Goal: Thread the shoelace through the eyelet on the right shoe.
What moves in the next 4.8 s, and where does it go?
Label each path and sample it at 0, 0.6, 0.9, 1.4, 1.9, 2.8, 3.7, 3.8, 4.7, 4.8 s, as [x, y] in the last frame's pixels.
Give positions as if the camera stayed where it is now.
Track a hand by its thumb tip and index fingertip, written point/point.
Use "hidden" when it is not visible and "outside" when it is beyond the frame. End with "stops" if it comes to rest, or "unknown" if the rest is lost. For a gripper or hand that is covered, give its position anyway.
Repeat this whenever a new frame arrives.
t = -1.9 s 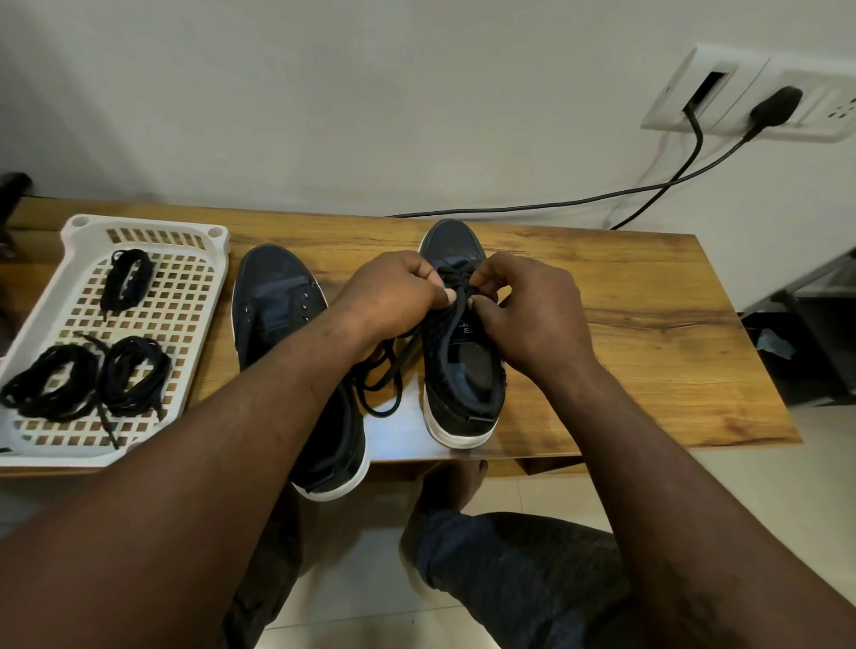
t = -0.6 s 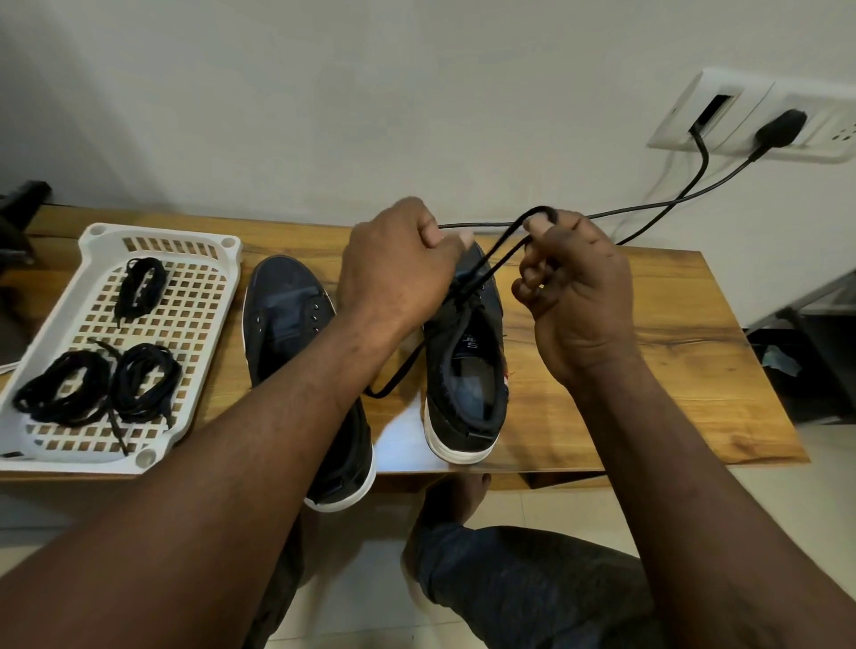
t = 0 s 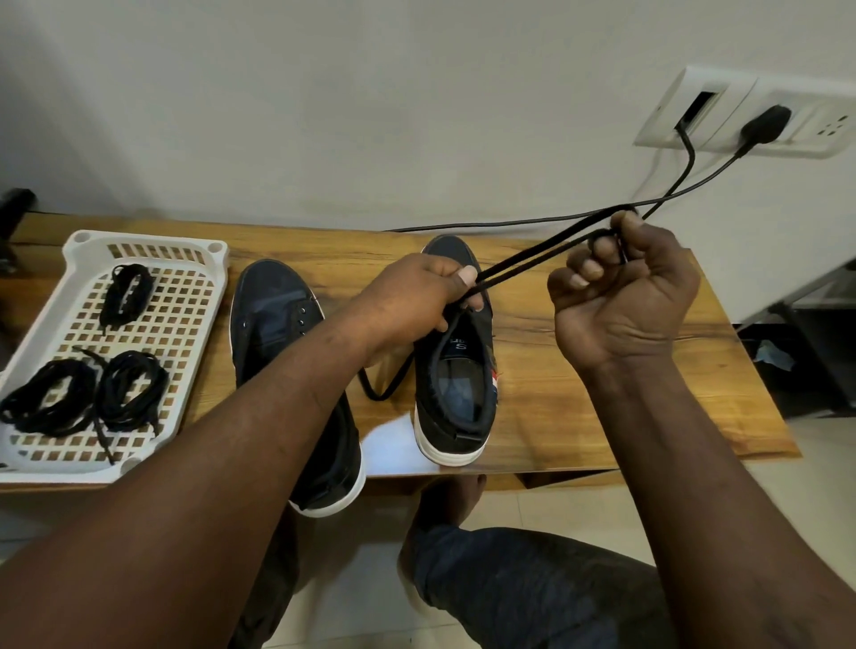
black shoelace: [502, 270] [458, 290] [462, 290] [471, 286] [452, 295] [458, 309] [464, 307] [464, 308] [464, 306] [467, 314]
left hand: [473, 267]/[481, 303] [474, 255]/[471, 270] [401, 288]/[394, 295] [484, 276]/[499, 251] [435, 299]/[455, 260] [455, 298]/[455, 309] [461, 302]/[457, 324] [460, 301]/[458, 323] [459, 302]/[455, 315] [458, 299]/[453, 310]
right hand: [608, 228]/[611, 234] [511, 229]/[498, 288] [585, 205]/[575, 228] [492, 256]/[496, 252] [492, 287]/[477, 277] [469, 327]/[483, 319] [479, 335]/[476, 327] [484, 323]/[479, 325] [479, 323]/[478, 325] [495, 333]/[498, 336]

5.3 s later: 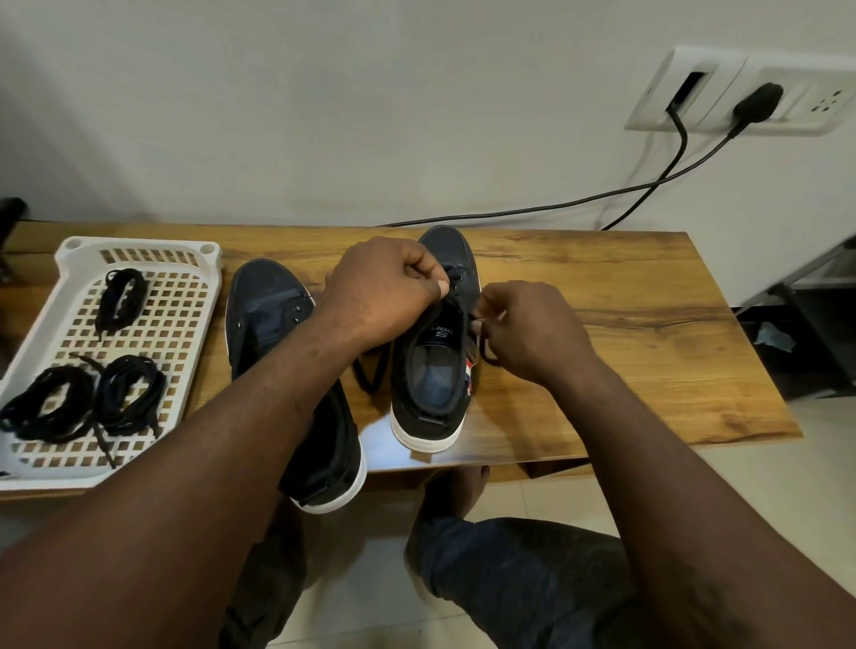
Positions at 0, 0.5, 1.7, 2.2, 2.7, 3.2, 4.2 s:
black shoelace: [457, 297] [443, 293] [452, 295] [444, 292] [440, 295] [446, 300] [442, 305]
left hand: [442, 282]/[443, 285] [438, 260]/[445, 252] [435, 301]/[442, 281] [416, 296]/[409, 313] [438, 331]/[421, 295] [433, 353]/[434, 320] [434, 335]/[431, 320]
right hand: [485, 324]/[487, 322] [484, 315]/[481, 313] [493, 339]/[490, 325] [472, 313]/[471, 319] [452, 329]/[461, 301] [453, 334]/[468, 302] [447, 321]/[458, 315]

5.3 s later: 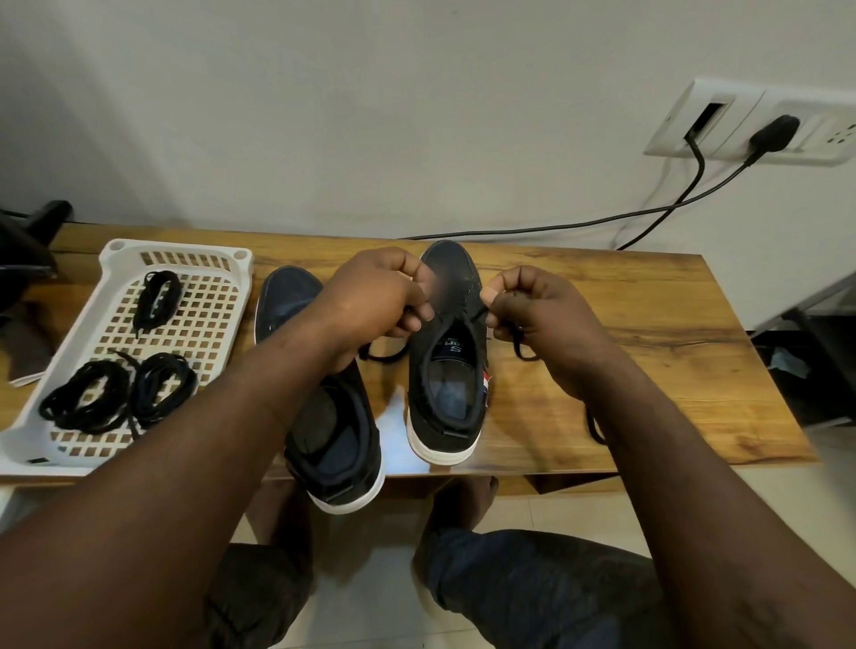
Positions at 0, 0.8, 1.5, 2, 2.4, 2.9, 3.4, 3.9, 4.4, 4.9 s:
black shoelace: [457, 308] [457, 279] [485, 224] outside hidden outside [409, 348] [397, 350] [393, 344] [412, 277]
left hand: [416, 290]/[430, 292] [445, 187]/[479, 174] [490, 58]/[537, 46] unknown
right hand: [490, 298]/[487, 297] [524, 203]/[509, 188] [577, 70]/[559, 59] unknown

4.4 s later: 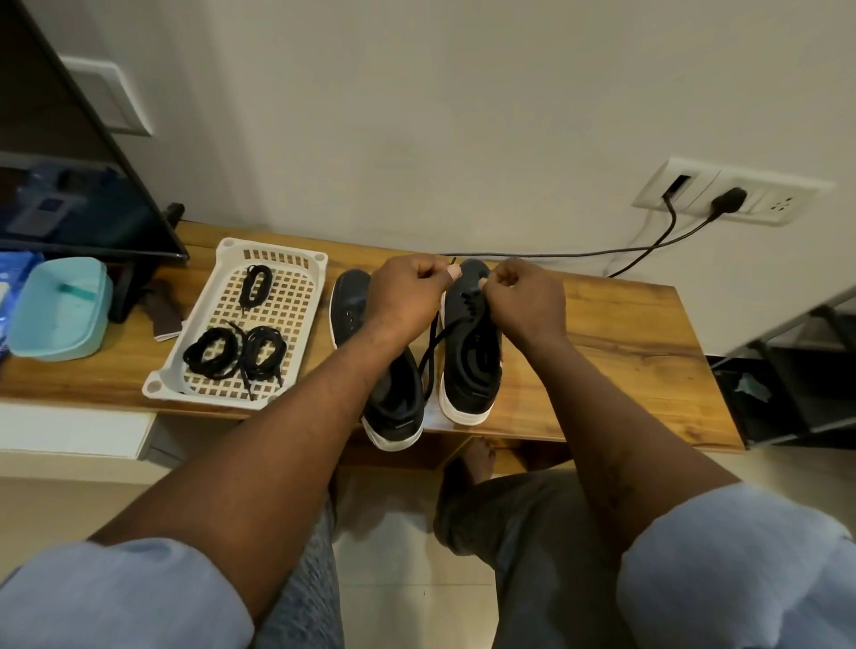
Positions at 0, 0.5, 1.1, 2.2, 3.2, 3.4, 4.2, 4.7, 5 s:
black shoelace: [444, 329] [478, 285] [478, 335] [525, 245] [611, 54] [624, 46] [635, 63] [633, 64] [544, 243]
left hand: [455, 266]/[460, 274] [521, 147]/[533, 166] [469, 312]/[467, 326] outside outside outside outside outside [623, 23]/[633, 37]
right hand: [490, 279]/[491, 289] [564, 155]/[554, 147] [500, 330]/[505, 331] outside outside outside outside outside outside

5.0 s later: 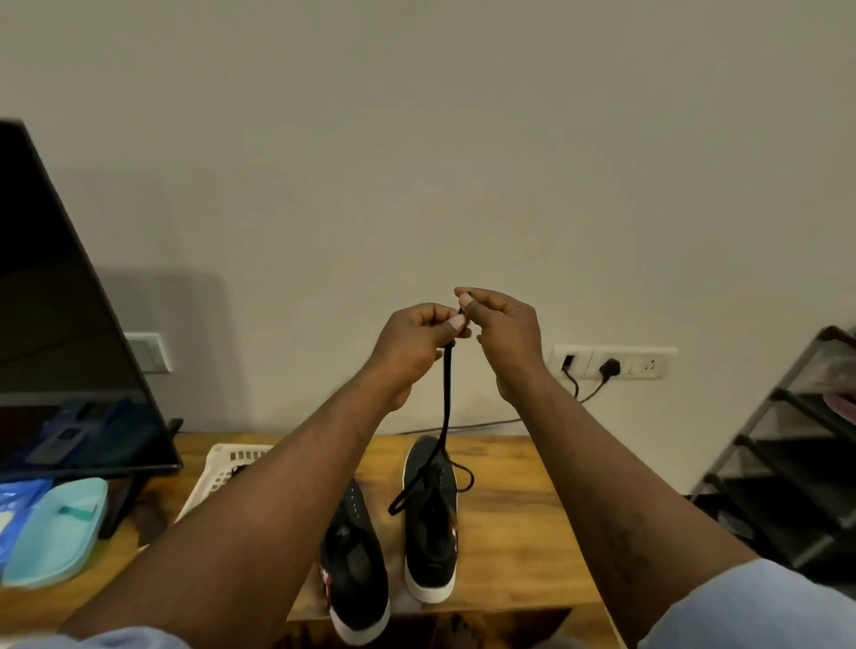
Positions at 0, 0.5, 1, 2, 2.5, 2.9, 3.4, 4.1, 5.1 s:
black shoelace: [443, 435] [406, 490] [428, 488] [433, 485] [419, 487] [419, 489] [426, 475] [433, 483] [442, 492]
left hand: [457, 319]/[465, 322] [429, 429]/[430, 424] [389, 484]/[391, 469] [441, 469]/[443, 483] [434, 455]/[427, 467] [436, 458]/[425, 468] [428, 434]/[431, 445] [391, 481]/[385, 481] [402, 508]/[403, 504]
right hand: [467, 295]/[459, 290] [428, 441]/[430, 437] [469, 433]/[465, 447] [485, 429]/[482, 422] [432, 480]/[429, 446] [435, 472]/[421, 466] [433, 457]/[443, 426] [504, 498]/[495, 489] [468, 497]/[471, 492]

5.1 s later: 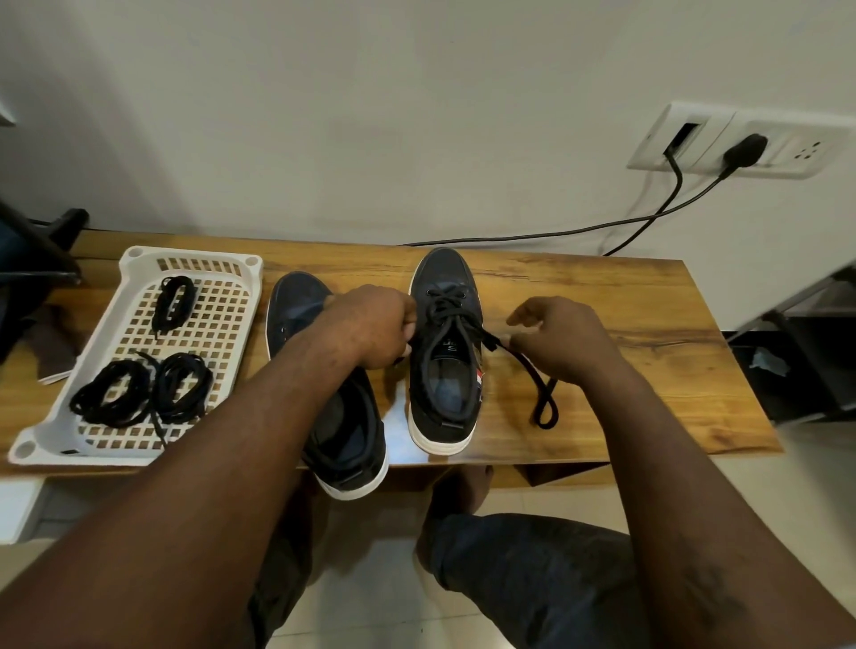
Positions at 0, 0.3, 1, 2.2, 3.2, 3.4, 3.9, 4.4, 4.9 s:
left hand: [404, 343]/[406, 339] [384, 331]/[388, 335] [432, 326]/[423, 324] [434, 325]/[431, 323] [437, 307]/[433, 324] [419, 309]/[416, 319] [399, 320]/[395, 329] [395, 323]/[389, 334] [429, 311]/[419, 326]
right hand: [500, 332]/[505, 325] [486, 344]/[486, 344] [492, 309]/[490, 320] [479, 312]/[477, 321] [485, 322]/[483, 328] [495, 319]/[494, 329] [509, 328]/[503, 334] [507, 331]/[506, 340] [487, 316]/[487, 327]

